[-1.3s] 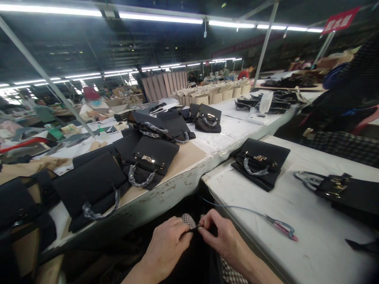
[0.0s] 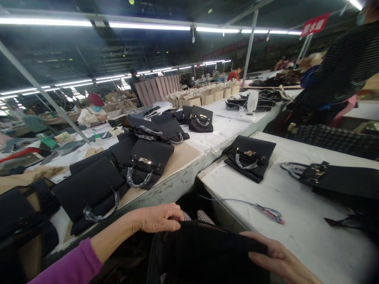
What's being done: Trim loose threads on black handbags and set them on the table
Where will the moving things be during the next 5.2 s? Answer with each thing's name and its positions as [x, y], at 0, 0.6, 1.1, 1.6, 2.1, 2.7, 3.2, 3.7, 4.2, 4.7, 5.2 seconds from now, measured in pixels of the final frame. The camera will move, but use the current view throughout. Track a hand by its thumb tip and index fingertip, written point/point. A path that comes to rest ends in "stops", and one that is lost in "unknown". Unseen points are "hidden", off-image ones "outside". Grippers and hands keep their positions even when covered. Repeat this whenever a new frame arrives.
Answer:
black handbag with gold clasp: [204, 254] [207, 247] [214, 251] [219, 253] [223, 253] [219, 252] [214, 250] [195, 249] [191, 250] [186, 250] [181, 245]
left hand: [178, 230]/[181, 232] [196, 229]/[199, 224] [201, 224]/[200, 221] [204, 230]/[199, 227] [206, 226]/[200, 230] [204, 222]/[198, 226] [203, 223]/[197, 228] [200, 226]/[197, 229] [188, 226]/[181, 229] [190, 225]/[182, 229] [175, 226]/[174, 227]
right hand: [246, 252]/[231, 234] [242, 249]/[237, 227] [246, 252]/[236, 241] [247, 251]/[238, 241] [247, 249]/[238, 241] [248, 242]/[238, 239] [245, 242]/[237, 251] [204, 226]/[205, 237] [204, 230]/[202, 240] [200, 233]/[193, 232] [197, 222]/[188, 220]

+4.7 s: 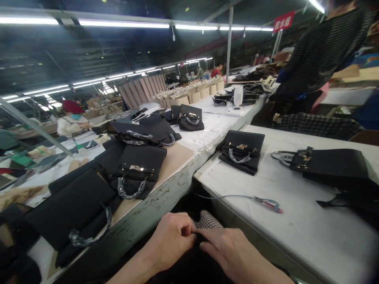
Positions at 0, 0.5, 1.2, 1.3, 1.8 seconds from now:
black handbag with gold clasp: [192, 265] [186, 260] [186, 265] [186, 266] [197, 266]
left hand: [193, 236]/[185, 242] [176, 239]/[176, 241] [178, 237]/[181, 240] [180, 238]/[183, 242] [171, 234]/[177, 241]
right hand: [205, 242]/[197, 242] [200, 230]/[190, 228] [184, 233]/[184, 243] [186, 236]/[191, 250] [194, 229]/[193, 242]

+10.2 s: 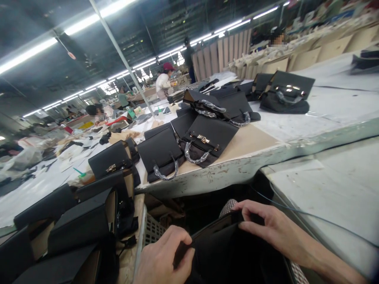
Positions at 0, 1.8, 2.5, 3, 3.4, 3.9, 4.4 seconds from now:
black handbag with plastic-wrapped handles: [234, 254] [233, 253] [233, 259] [243, 259] [264, 256] [271, 258] [275, 262]
left hand: [184, 248]/[190, 248] [196, 239]/[201, 248] [197, 237]/[187, 246] [245, 242]/[241, 225] [251, 235]/[261, 237] [266, 236]/[266, 238] [261, 238]/[261, 236]
right hand: [240, 222]/[246, 225] [237, 219]/[233, 217] [239, 223]/[234, 224] [242, 229]/[240, 225] [287, 245]/[277, 232] [280, 241]/[279, 236] [281, 243]/[276, 236]

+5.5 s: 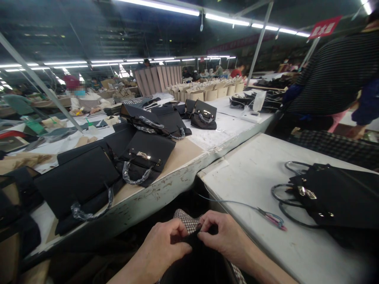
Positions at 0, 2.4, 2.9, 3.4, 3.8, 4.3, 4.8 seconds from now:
black handbag with plastic-wrapped handles: [200, 263] [215, 282] [217, 278] outside outside outside outside
left hand: [191, 248]/[187, 246] [196, 252]/[199, 251] [209, 252]/[206, 252] [214, 255]/[212, 250] [216, 249]/[210, 252] [215, 250]/[208, 257] [213, 253]/[206, 259]

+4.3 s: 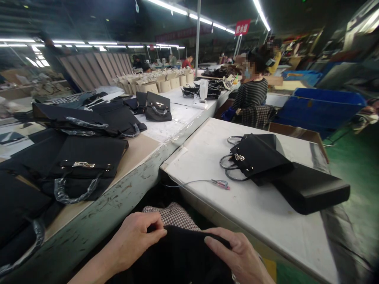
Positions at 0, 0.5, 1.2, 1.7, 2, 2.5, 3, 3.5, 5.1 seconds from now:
black handbag with plastic-wrapped handles: [181, 257] [173, 258] [151, 266] [148, 275] [149, 279] [156, 268] [148, 272] [139, 273] [141, 261]
left hand: [165, 229]/[159, 238] [162, 233]/[156, 240] [152, 244]/[150, 232] [151, 249]/[150, 250] [154, 250]/[155, 255] [136, 242]/[137, 251] [132, 246]/[136, 249] [116, 251]/[121, 257] outside/[106, 283]
right hand: [205, 236]/[198, 232] [201, 236]/[198, 247] [169, 238]/[167, 249] [165, 245]/[165, 257] [162, 244]/[170, 257] [183, 242]/[194, 263] unknown

